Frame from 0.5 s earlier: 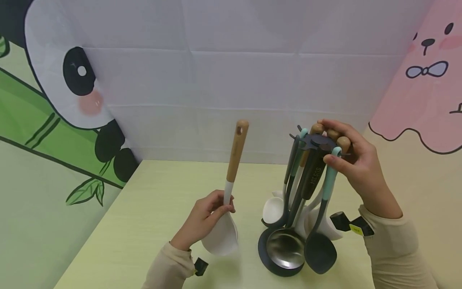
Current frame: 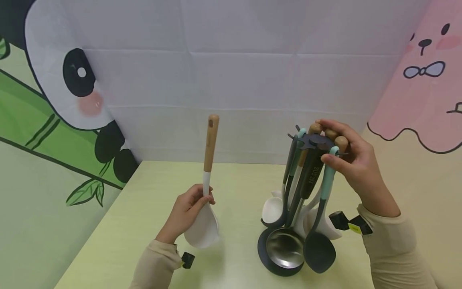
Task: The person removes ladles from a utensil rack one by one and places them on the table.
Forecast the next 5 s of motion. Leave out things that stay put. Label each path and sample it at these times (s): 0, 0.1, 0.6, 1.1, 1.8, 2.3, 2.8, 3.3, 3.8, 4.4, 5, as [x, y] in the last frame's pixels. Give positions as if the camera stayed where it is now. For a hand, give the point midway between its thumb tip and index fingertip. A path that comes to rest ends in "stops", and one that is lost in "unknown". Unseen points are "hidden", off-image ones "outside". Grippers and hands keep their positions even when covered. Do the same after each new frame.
white ladle with wooden handle: [206, 181] [204, 181] [194, 181] [178, 184] [164, 192] [158, 195] [154, 199] [149, 204] [143, 208] [136, 214] [130, 217]
left hand: [206, 194] [203, 193] [192, 191] [177, 193] [163, 198] [157, 200] [152, 204] [147, 210] [140, 214] [132, 219] [125, 223]
right hand: [313, 138] [313, 138] [313, 137] [312, 137] [313, 138] [313, 138] [314, 139] [314, 138] [314, 136] [308, 144] [302, 152]

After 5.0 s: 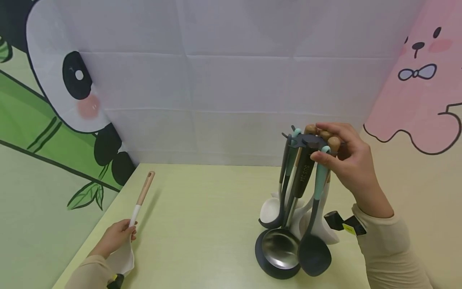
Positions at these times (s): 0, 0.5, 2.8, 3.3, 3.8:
right hand: [305, 138] [306, 134] [306, 138] [308, 132] [319, 123]

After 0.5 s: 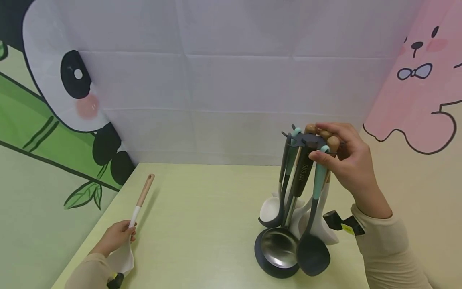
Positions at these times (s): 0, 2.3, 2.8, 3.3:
right hand: [305, 138] [304, 142] [306, 136] [318, 127]

